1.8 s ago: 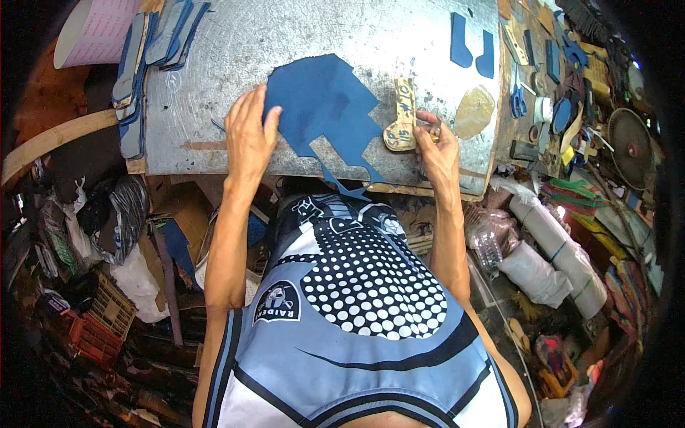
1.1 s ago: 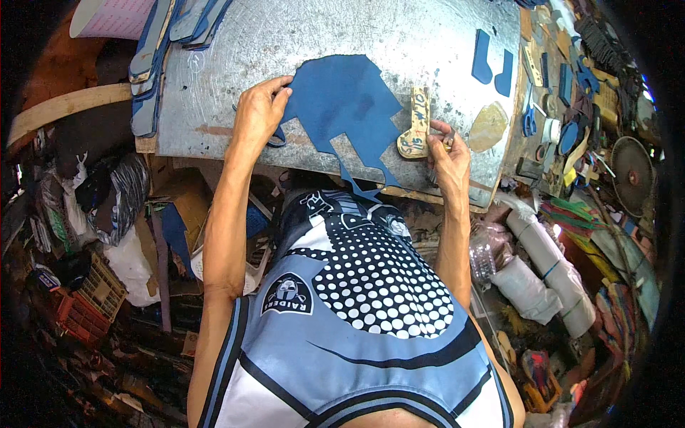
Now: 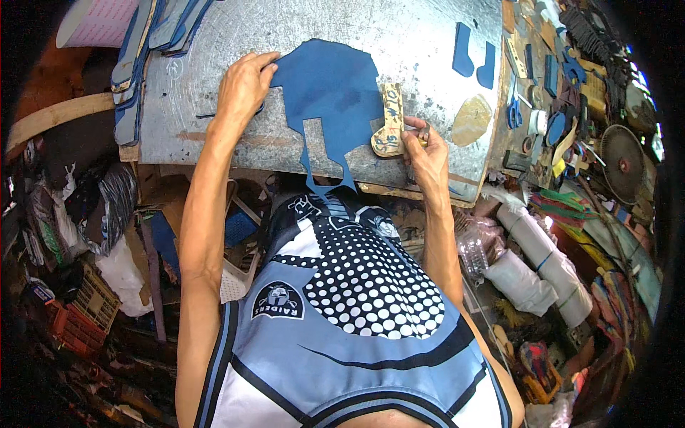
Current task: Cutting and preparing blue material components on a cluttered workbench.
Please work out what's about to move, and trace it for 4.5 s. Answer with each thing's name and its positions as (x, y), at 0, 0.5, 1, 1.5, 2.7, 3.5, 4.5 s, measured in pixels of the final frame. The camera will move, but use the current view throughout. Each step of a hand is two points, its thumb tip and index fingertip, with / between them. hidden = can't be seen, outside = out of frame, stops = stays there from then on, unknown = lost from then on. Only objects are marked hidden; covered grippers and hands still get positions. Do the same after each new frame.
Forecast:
large irregular blue sheet: (330, 91) (338, 89) (331, 93) (324, 94) (324, 94) (337, 86) (345, 72)
L-shaped cardboard template with writing: (390, 123) (401, 116) (444, 81) stops
brass-handled cutting knife: (423, 140) (432, 134) hidden hidden hidden (477, 95) (377, 159)
grey angular template: hidden hidden hidden hidden hidden (466, 75) (358, 113)
left hand: (275, 65)/(276, 54) (274, 68)/(275, 57) (268, 57)/(261, 47) (254, 62)/(245, 53) (262, 58)/(253, 51) (291, 64)/(285, 54) (340, 141)/(343, 89)
right hand: (405, 134)/(403, 122) (416, 126)/(413, 113) (477, 88)/(474, 77) (524, 64)/(537, 70) (524, 64)/(539, 69) (454, 84)/(465, 73) (370, 160)/(378, 137)

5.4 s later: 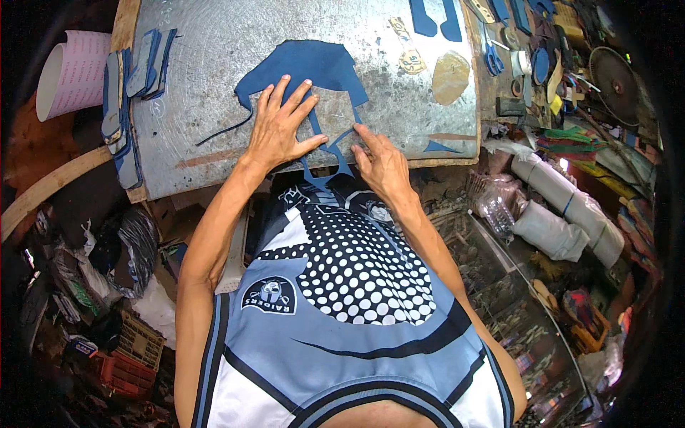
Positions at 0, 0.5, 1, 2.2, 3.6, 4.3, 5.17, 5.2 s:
brass-handled cutting knife: (361, 148) (356, 189) (324, 98) (331, 131) (353, 155) (354, 126) (330, 90) (329, 90)
left hand: (322, 139)/(315, 97) (327, 137)/(328, 110) (316, 74)/(351, 96) (334, 114)/(340, 106) (334, 135)/(337, 122) (324, 132)/(336, 117) (343, 131)/(336, 114) (343, 130)/(336, 112)
right hand: (357, 150)/(358, 127) (357, 198)/(360, 178) (326, 111)/(329, 98) (335, 140)/(336, 123) (365, 156)/(348, 144) (384, 122)/(357, 121) (346, 93)/(331, 82) (345, 93)/(330, 82)

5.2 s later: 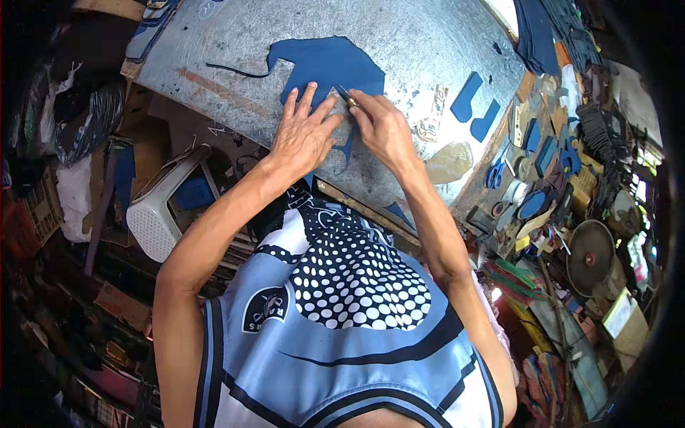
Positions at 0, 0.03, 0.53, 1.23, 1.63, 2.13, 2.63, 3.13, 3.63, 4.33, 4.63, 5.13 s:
brass-handled cutting knife: (349, 98) (348, 98) (344, 96) (376, 138) (369, 139) (369, 138) (361, 180) (365, 158) (442, 171) (520, 156) (532, 145) (529, 148)
grey angular template: (340, 116) (340, 116) (340, 116) (340, 116) (340, 116) (340, 116) (340, 116) (358, 121) (401, 124) (521, 128) (518, 122) (521, 122)
left hand: (331, 140)/(336, 122) (332, 140)/(337, 121) (333, 136)/(343, 112) (337, 138)/(350, 115) (349, 139)/(364, 116) (354, 137)/(370, 116) (342, 144)/(362, 111) (344, 147)/(360, 105) (305, 148)/(330, 98) (281, 147)/(297, 97) stops
right hand: (360, 110)/(356, 93) (359, 110)/(355, 92) (356, 106)/(351, 92) (374, 147)/(383, 131) (365, 144)/(374, 132) (367, 149)/(375, 135) (363, 185)/(372, 172) (362, 160)/(375, 151) (437, 156)/(434, 151) (529, 141)/(529, 138) (526, 134)/(523, 143) (521, 126)/(523, 140)

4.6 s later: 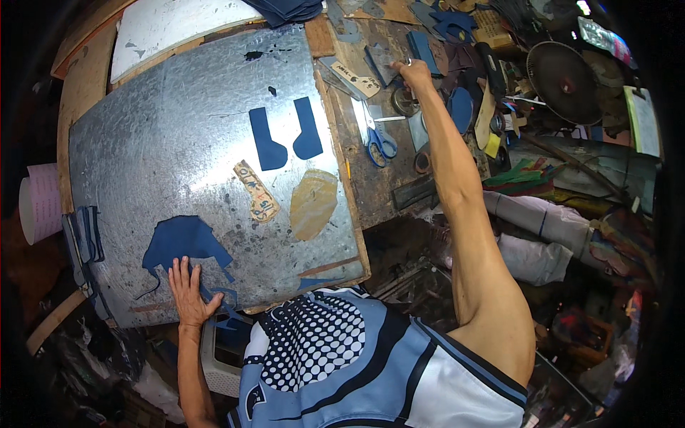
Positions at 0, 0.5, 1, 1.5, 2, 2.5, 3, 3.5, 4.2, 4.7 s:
brass-handled cutting knife: (408, 66) (409, 72) (410, 79) (296, 225) (273, 281) (265, 287) (244, 299) (248, 303) hidden hidden
grey angular template: (383, 60) (383, 58) (384, 60) (249, 219) hidden hidden hidden hidden hidden hidden
stack of blue cut pieces: (376, 67) (377, 66) (385, 67) (247, 231) (234, 288) (222, 301) (205, 311) (204, 314) (227, 287) (245, 275)
left hand: (219, 292)/(197, 264) (220, 292)/(197, 264) (220, 291)/(198, 263) (211, 231)/(231, 208) (214, 252)/(240, 247) (213, 257)/(236, 258) (200, 265)/(223, 266) (200, 269)/(221, 269) (208, 253)/(228, 251) (226, 239)/(249, 239)
right hand: (391, 65)/(401, 74) (379, 67)/(397, 73) (391, 59)/(400, 62) (271, 230)/(277, 204) (250, 290)/(248, 271) (243, 292)/(243, 279) (232, 296)/(223, 287) (230, 300)/(225, 287) (236, 291)/(234, 276) (254, 276)/(253, 261)

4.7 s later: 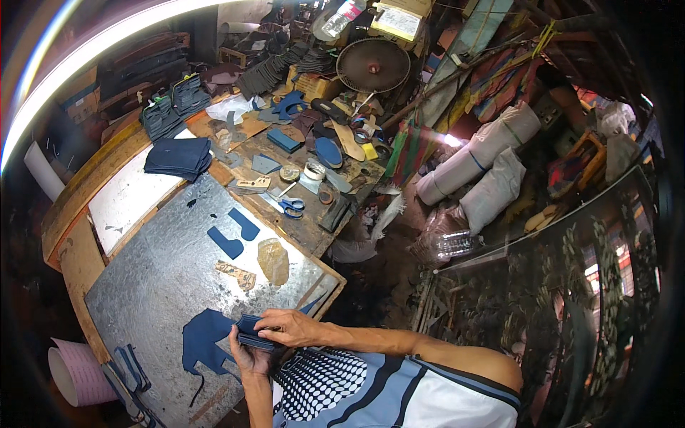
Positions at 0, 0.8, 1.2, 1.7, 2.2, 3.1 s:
brass-handled cutting knife: hidden (271, 326) (271, 338) (269, 346) (276, 343) (279, 333)
stack of blue cut pieces: (255, 333) (249, 335) (249, 347) (244, 353) (245, 352) (253, 338)
left hand: (231, 326)/(249, 319) (223, 333)/(239, 320) (224, 342)/(240, 332) (221, 347)/(237, 338) (222, 342)/(234, 334) (228, 330)/(247, 322)
right hand: (264, 335)/(259, 328) (259, 342)/(250, 330) (260, 354)/(248, 343) (256, 358)/(246, 347) (258, 360)/(250, 349) (263, 344)/(255, 333)

